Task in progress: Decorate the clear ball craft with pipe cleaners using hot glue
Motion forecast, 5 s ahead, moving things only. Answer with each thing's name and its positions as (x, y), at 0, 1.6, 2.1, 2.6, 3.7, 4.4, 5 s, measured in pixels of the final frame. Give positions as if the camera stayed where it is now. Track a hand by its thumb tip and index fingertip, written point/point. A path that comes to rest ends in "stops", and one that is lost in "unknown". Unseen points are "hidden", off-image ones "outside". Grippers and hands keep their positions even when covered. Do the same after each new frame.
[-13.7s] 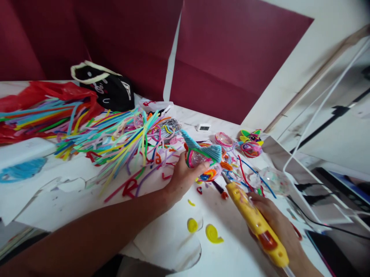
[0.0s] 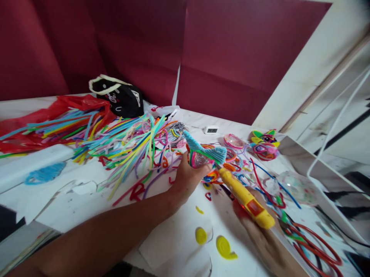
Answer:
yellow hot glue gun: (245, 199) hidden (249, 198) hidden (220, 220) stops
left hand: (211, 165)/(201, 154) (209, 163)/(200, 153) (209, 164)/(201, 152) (205, 159)/(197, 149) (206, 158)/(197, 149) (208, 163)/(198, 150) (213, 162)/(201, 150)

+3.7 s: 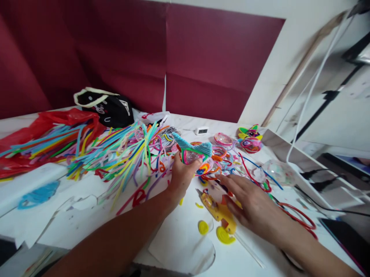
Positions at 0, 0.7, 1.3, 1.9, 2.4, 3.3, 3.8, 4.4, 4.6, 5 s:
clear ball craft with blue pipe-cleaner ears: (194, 157) (196, 157) (197, 157) (199, 158) (199, 159) stops
left hand: (200, 158)/(191, 151) (202, 162)/(192, 152) (206, 161)/(195, 151) (203, 159)/(196, 153) (204, 159)/(195, 155) stops
right hand: (228, 196)/(214, 179) (215, 184)/(204, 163) (216, 186)/(206, 163) (217, 185)/(209, 162) (218, 183)/(210, 161) stops

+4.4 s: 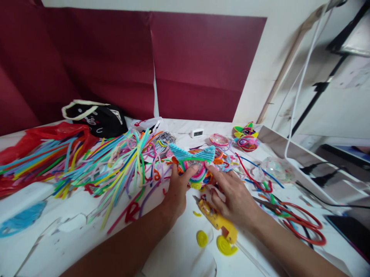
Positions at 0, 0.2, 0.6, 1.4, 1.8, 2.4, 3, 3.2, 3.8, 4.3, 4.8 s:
clear ball craft with blue pipe-cleaner ears: (194, 166) (194, 166) (195, 165) (204, 158) (212, 144) (209, 153) (191, 169) (190, 171) stops
left hand: (200, 167)/(189, 161) (199, 167)/(190, 161) (199, 166)/(191, 159) (196, 159)/(196, 158) (203, 144)/(202, 144) (204, 153)/(201, 151) (186, 171)/(184, 170) (185, 173)/(182, 173) (185, 177)/(180, 179) (182, 185)/(180, 179) (184, 188)/(192, 173)
right hand: (215, 190)/(205, 166) (215, 190)/(205, 166) (216, 188)/(205, 165) (219, 177)/(213, 152) (227, 164)/(221, 137) (225, 173)/(218, 146) (208, 189)/(198, 163) (207, 190)/(197, 165) (196, 186)/(196, 167) (195, 184)/(196, 167) (195, 188)/(196, 168)

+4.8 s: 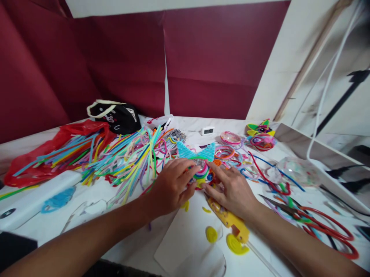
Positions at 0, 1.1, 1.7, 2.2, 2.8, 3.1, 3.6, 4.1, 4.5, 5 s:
left hand: (193, 182)/(202, 169) (200, 187)/(208, 172) stops
right hand: (204, 183)/(206, 164) (212, 186)/(203, 166) (211, 189)/(202, 166) (212, 187)/(203, 169) (213, 182)/(207, 165) (213, 182)/(206, 165) (214, 184)/(205, 167) (214, 184)/(205, 167) (214, 185)/(203, 165) (216, 188)/(201, 164)

